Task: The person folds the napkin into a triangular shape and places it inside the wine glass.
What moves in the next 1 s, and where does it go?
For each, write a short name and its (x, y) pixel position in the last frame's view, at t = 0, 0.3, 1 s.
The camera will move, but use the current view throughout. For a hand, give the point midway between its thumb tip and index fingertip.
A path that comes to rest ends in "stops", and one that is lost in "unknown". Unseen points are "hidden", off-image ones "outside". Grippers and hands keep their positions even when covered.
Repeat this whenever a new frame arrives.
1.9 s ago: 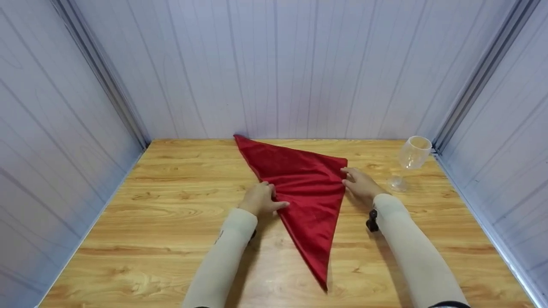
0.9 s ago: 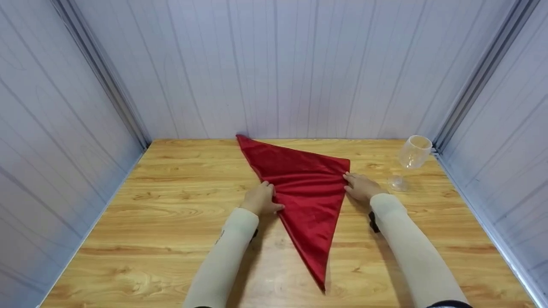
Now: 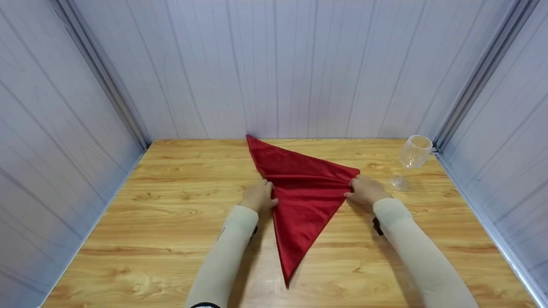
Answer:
right hand: (346, 191) (347, 196) (337, 175)

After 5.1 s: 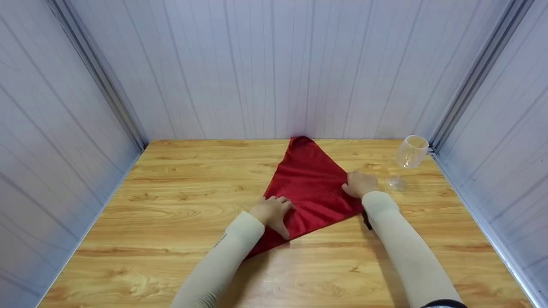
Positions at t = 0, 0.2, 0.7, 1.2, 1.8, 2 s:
left hand: (289, 221) (292, 222) (300, 226) (300, 226) (294, 225) (291, 224)

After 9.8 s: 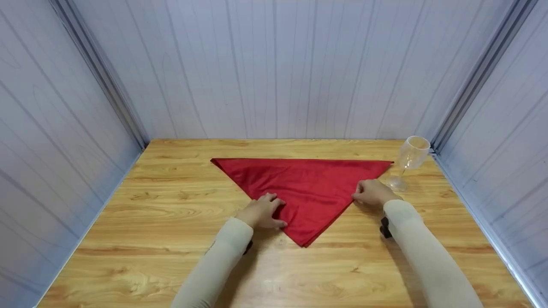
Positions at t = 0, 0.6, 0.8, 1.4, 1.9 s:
left hand: (283, 212) (298, 220) (299, 230) (303, 239) (305, 236)

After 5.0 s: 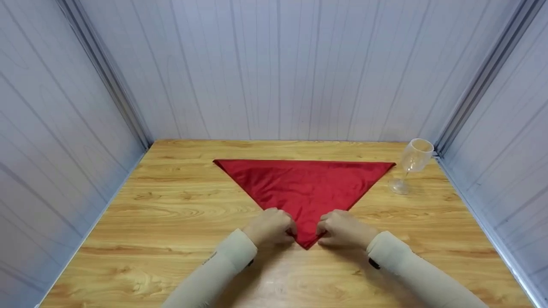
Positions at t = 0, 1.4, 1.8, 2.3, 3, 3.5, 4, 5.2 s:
right hand: (316, 238) (315, 237) (314, 232) (312, 234) (311, 234) (307, 233) (306, 231) (306, 226)

